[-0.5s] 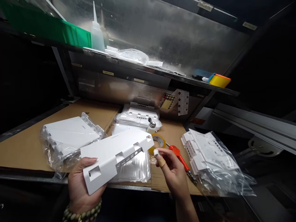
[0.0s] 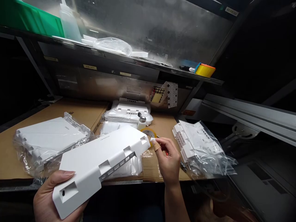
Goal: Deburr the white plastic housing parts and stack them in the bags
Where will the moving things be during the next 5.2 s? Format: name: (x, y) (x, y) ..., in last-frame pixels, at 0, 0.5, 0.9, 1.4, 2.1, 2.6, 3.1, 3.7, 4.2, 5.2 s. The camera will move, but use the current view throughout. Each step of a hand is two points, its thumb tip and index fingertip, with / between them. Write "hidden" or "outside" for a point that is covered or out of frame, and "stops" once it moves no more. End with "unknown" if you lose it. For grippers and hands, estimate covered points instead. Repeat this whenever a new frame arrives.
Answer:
white plastic housing: hidden hidden (106, 158) (106, 156) (116, 166) (118, 161) (120, 160) (100, 157) (100, 152) (107, 159)
small white wipe: (153, 141) (145, 147) (105, 169) (96, 177) (163, 148) (171, 149) (165, 151) (143, 117) (138, 118) (136, 130)
right hand: (154, 143)/(153, 141) (148, 151)/(146, 147) (109, 172)/(105, 172) (105, 181)/(101, 179) (165, 148)/(162, 147) (172, 150)/(171, 147) (167, 153)/(166, 149) (143, 116)/(144, 118) (137, 118)/(137, 117) (138, 132)/(135, 133)

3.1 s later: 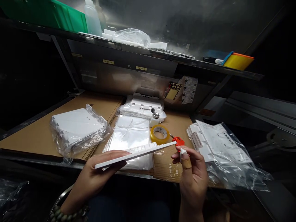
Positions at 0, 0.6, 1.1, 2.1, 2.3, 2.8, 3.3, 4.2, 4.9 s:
white plastic housing: (135, 154) (117, 148) (117, 143) (122, 151) (126, 148) (126, 152) (139, 142) (125, 144) (114, 147)
small white wipe: (183, 151) (157, 114) (152, 113) (152, 126) (121, 154) (175, 126) (164, 151) (105, 178) (157, 142)
left hand: (125, 163)/(129, 156) (111, 158)/(110, 150) (111, 155)/(111, 147) (116, 167)/(119, 159) (115, 167)/(120, 158) (116, 168)/(120, 161) (85, 147)/(110, 129) (112, 138)/(110, 129) (86, 142)/(97, 127)
right hand: (185, 155)/(183, 149) (157, 113)/(157, 114) (152, 114)/(151, 113) (154, 128)/(151, 128) (125, 158)/(120, 157) (176, 127)/(175, 127) (165, 154)/(164, 151) (114, 183)/(108, 177) (161, 146)/(158, 143)

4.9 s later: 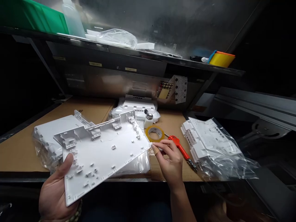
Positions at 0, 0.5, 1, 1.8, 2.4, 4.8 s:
white plastic housing: (105, 154) (108, 156) (112, 160) (119, 166) (121, 163) hidden
small white wipe: (151, 144) (153, 146) (154, 128) (124, 133) (152, 131) hidden
red air blow gun: (180, 148) (180, 148) (180, 148) (180, 148) (180, 148) outside
left hand: (73, 153)/(85, 135) (75, 159)/(92, 139) unknown
right hand: (155, 148)/(152, 145) (156, 149)/(154, 147) (158, 131)/(155, 127) (128, 139)/(119, 133) (153, 129)/(154, 130) outside

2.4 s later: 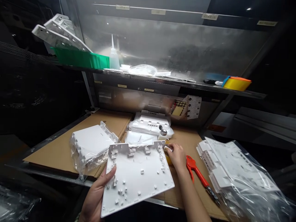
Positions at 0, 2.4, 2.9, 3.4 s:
white plastic housing: (137, 176) hidden hidden (133, 221)
red air blow gun: (197, 172) outside (190, 188) (196, 171)
right hand: (167, 145)/(168, 146) outside (185, 181)/(181, 179) (183, 202)/(167, 198)

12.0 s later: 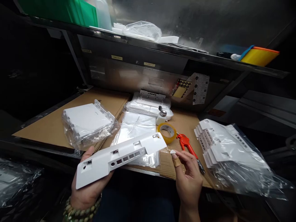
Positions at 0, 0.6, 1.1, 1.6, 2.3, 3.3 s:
white plastic housing: hidden (125, 155) (123, 153) (125, 152) (131, 159) (135, 158)
small white wipe: (173, 152) (171, 157) (108, 179) (113, 169) (178, 150) (198, 153)
right hand: (175, 157)/(175, 152) (171, 162)/(173, 158) (115, 184)/(108, 180) (119, 177)/(113, 173) (180, 150)/(176, 148) (200, 157)/(199, 152)

